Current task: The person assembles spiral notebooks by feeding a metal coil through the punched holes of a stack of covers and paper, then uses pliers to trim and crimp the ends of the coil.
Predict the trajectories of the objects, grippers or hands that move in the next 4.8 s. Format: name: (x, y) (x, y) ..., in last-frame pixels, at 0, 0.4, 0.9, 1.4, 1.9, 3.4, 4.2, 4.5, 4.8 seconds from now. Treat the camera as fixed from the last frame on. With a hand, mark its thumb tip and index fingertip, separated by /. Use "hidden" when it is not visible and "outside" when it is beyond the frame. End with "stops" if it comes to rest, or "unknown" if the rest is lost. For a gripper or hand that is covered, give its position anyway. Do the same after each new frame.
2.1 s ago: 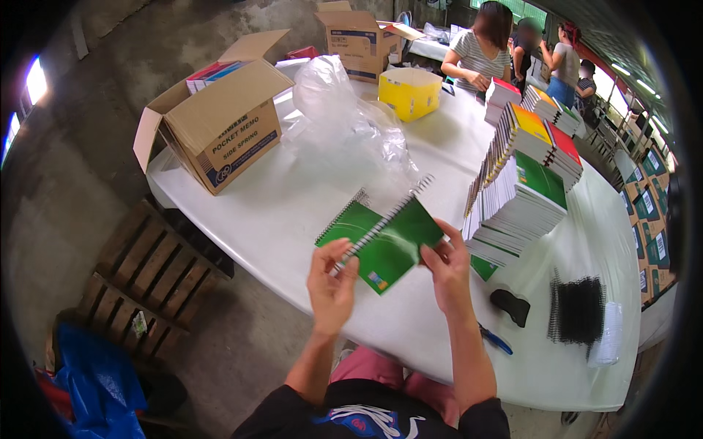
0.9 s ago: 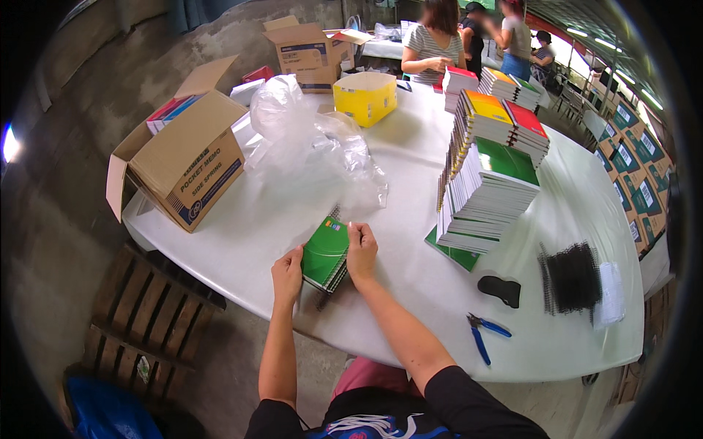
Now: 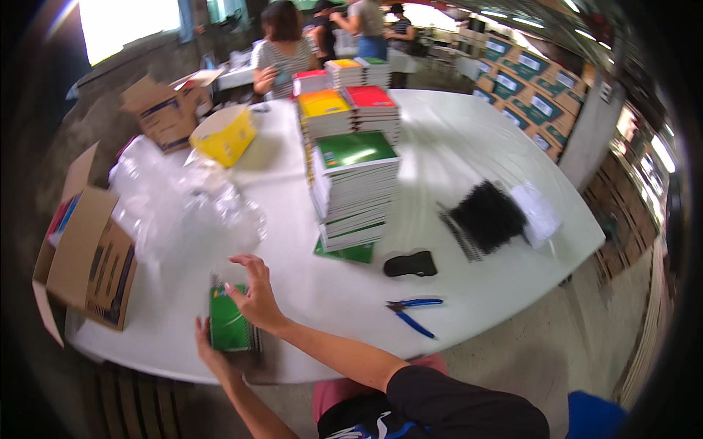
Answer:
green spiral notebook: (355, 149) (332, 141) (358, 130) (379, 322) (374, 321) (358, 325) (359, 333) (365, 335) (364, 335)
black spiral coil: hidden hidden hidden hidden (455, 216) (411, 316) (421, 336) (432, 346) (418, 340)
black rubber pad: (410, 264) (410, 264) (410, 264) (410, 264) (410, 264) (410, 264) (407, 319) (419, 342) (393, 340)
left hand: (197, 330)/(199, 317) (191, 323)/(175, 305) (311, 298)/(276, 276) (382, 325)/(372, 310) (410, 322)/(388, 312) (391, 322)/(365, 317) (386, 336)/(360, 329) (392, 341)/(365, 333) (386, 338)/(361, 331)
right hand: (228, 281)/(234, 258) (350, 151)/(367, 151) (372, 153)/(399, 132) (409, 327)/(400, 298) (462, 226)/(460, 213) (401, 326)/(389, 315) (407, 333)/(397, 322) (407, 333)/(400, 325) (397, 329)/(387, 325)

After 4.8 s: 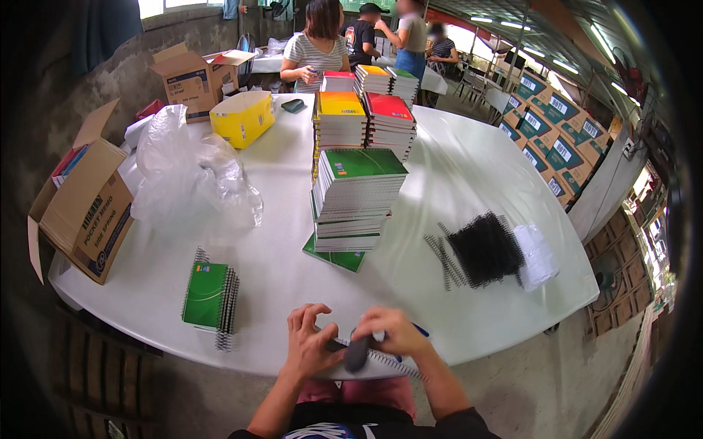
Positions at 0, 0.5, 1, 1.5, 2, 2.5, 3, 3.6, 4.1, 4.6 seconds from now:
green spiral notebook: (333, 342) (332, 335) (335, 337) (334, 336) (330, 317) (319, 305) (325, 300) (298, 291) (192, 285) (210, 292)
black spiral coil: (384, 359) (370, 344) (355, 338) (351, 341) (339, 302) (337, 288) (339, 291) (297, 276) (171, 266) (195, 275)
black rubber pad: (358, 352) (348, 328) (347, 315) (320, 334) (400, 286) stops
blue-handled pliers: (413, 334) (413, 334) (413, 334) (413, 334) (392, 324) (349, 337) (344, 336) (374, 334) stops
left hand: (353, 350)/(330, 337) (352, 342)/(323, 323) (348, 344)/(311, 318) (346, 342)/(302, 309) (308, 314)/(296, 306) (330, 306)/(287, 279) (330, 312)/(292, 288) (281, 305)/(238, 289) (170, 303)/(157, 296) (196, 297)/(192, 293)
right hand: (366, 343)/(356, 337) (357, 331)/(347, 323) (350, 320)/(341, 311) (327, 327)/(317, 318) (391, 336)/(404, 304) (355, 348)/(355, 323) (347, 348)/(347, 321) (372, 345)/(378, 318) (208, 272)/(207, 246) (216, 265)/(219, 254)

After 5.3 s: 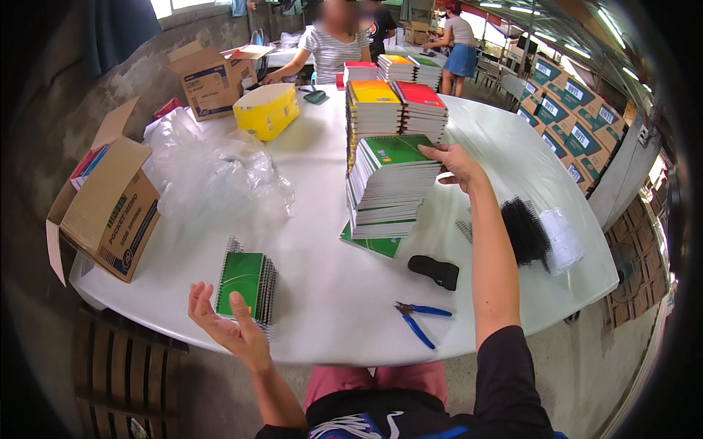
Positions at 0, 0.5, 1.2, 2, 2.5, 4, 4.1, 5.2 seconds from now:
green spiral notebook: (399, 149) (370, 253) (351, 312) (351, 310) (353, 311) (378, 318) stops
black spiral coil: hidden hidden (473, 227) (408, 307) (409, 313) (439, 336) (440, 338) (403, 323)
black rubber pad: (434, 271) (434, 271) (434, 271) (434, 271) (434, 271) (450, 323) (425, 330) (383, 299)
left hand: (228, 296)/(206, 287) (364, 312)/(347, 291) (386, 319)/(370, 304) (387, 312)/(369, 305) (389, 315)/(369, 305) (405, 329)/(378, 315) (404, 329)/(377, 315) (395, 329)/(351, 296)
right hand: (418, 150)/(426, 157) (390, 257)/(412, 248) (473, 241)/(474, 229) (402, 310)/(396, 301) (403, 316)/(396, 308) (424, 313)/(418, 306) (421, 310)/(414, 304) (389, 305)/(380, 297)

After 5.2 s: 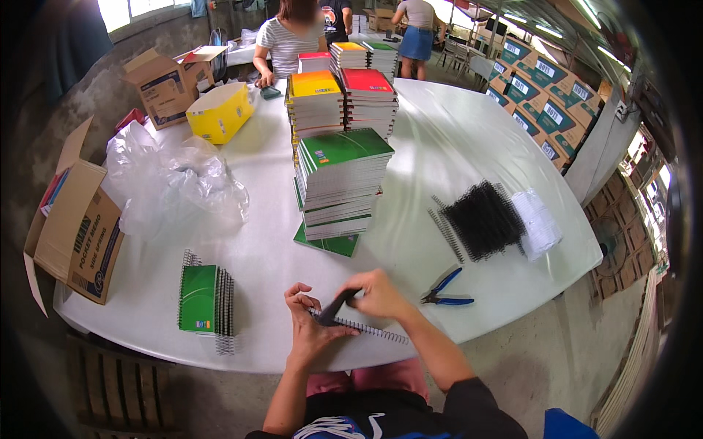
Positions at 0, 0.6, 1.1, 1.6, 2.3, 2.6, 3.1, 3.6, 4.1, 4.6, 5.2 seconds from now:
green spiral notebook: (341, 324) (339, 319) (316, 303) (326, 290) (181, 347) (194, 293) stops
green spiral notebook: (347, 147) (347, 147) (347, 147) (347, 147) (347, 147) (347, 147) (347, 147) (353, 144) (347, 274) (343, 313) (339, 314)
black spiral coil: (362, 328) (345, 303) (332, 285) (337, 282) (213, 290) (179, 290) (186, 286) (181, 289) stops
black rubber pad: (336, 306) (309, 285) stops
blue-handled pliers: (444, 292) (436, 289) (364, 322) (348, 352) (408, 312) stops
left hand: (359, 332)/(308, 302) (316, 310)/(302, 301) (322, 302)/(260, 278) (322, 311)/(284, 299) (180, 334)/(144, 322) (168, 311)/(159, 300) (190, 313)/(184, 301) (166, 323)/(154, 313) (339, 326)/(322, 300) (368, 323)/(356, 309) (376, 319)/(355, 313)
right hand: (349, 308)/(337, 301) (428, 301)/(426, 260) (369, 332)/(366, 301) (361, 344)/(340, 325) (226, 342)/(172, 319) (194, 278)/(185, 242) (202, 283)/(200, 257) (374, 140)/(394, 137) (368, 279)/(388, 263) (439, 234)/(443, 219) (448, 226)/(439, 202)

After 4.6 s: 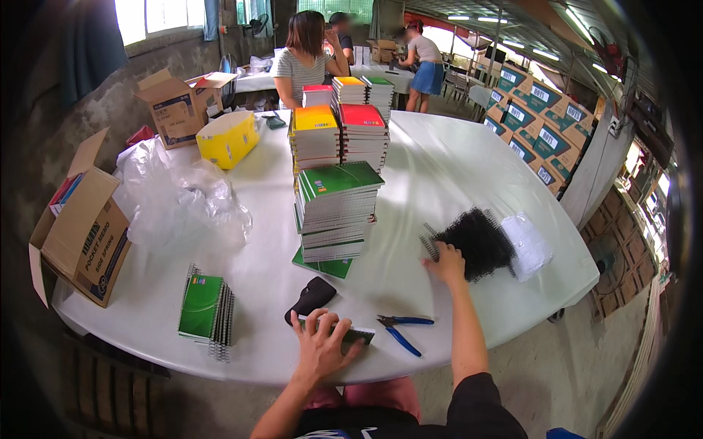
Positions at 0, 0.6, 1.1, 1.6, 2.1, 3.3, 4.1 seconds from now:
black spiral coil: (431, 247) (430, 241) (383, 324) (379, 330) (383, 329) (381, 346) (383, 361)
black rubber pad: (311, 300) (311, 300) (311, 300) (311, 300) (311, 300) (305, 304) (366, 346)
left hand: (360, 341)/(348, 326) (367, 336)/(347, 330) (359, 334)/(340, 332) (358, 339)/(338, 332) (359, 335)/(336, 330) (358, 347)/(333, 335) (353, 350)/(329, 338)
right hand: (431, 260)/(435, 245) (439, 251)/(430, 229) (373, 327)/(367, 320) (365, 332)/(358, 327) (372, 330)/(364, 325) (335, 314)/(312, 295) (367, 348)/(365, 341)

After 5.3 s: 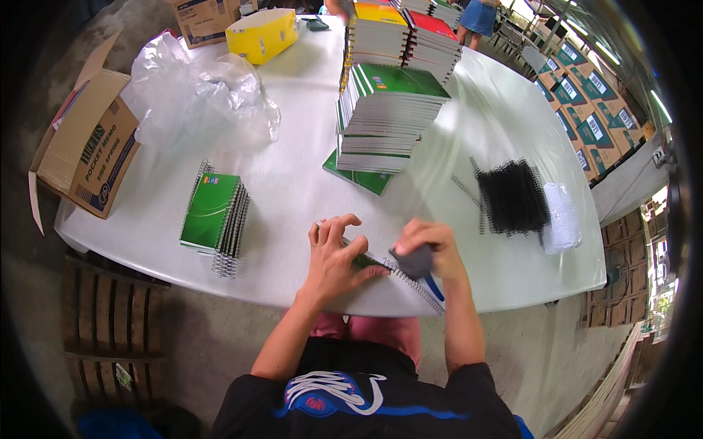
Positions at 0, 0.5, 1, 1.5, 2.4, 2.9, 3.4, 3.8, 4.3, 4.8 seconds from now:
green spiral notebook: (354, 254) (351, 257) (353, 256) (356, 254) (352, 263) (345, 265) (354, 272) (356, 272) (355, 271) (368, 267)
black spiral coil: (415, 286) (413, 285) (398, 278) (391, 268) (382, 268) (379, 271) (392, 283) (386, 284) (380, 284) (380, 264)
black rubber pad: (413, 260) (401, 268) (380, 244) (386, 224) (374, 216) (374, 216) (397, 220) (376, 249) (348, 267) (388, 227)
blue-handled pliers: (433, 284) (433, 284) (433, 284) (433, 284) (433, 284) (433, 284) (433, 284) (433, 284) (433, 284) (430, 269)
left hand: (382, 273)/(357, 254) (379, 273)/(355, 253) (370, 270)/(350, 251) (374, 267)/(346, 242) (347, 256)/(340, 244) (361, 268)/(330, 248) (365, 279)/(329, 249) (363, 276)/(333, 246) (368, 282)/(328, 243) (343, 248)/(334, 240)
right hand: (402, 263)/(401, 255) (391, 256)/(384, 247) (385, 250)/(376, 240) (392, 228)/(386, 215) (352, 254)/(359, 253) (363, 260)/(359, 225) (387, 240)/(378, 222) (377, 259)/(367, 249) (357, 262)/(345, 252) (414, 256)/(424, 224)

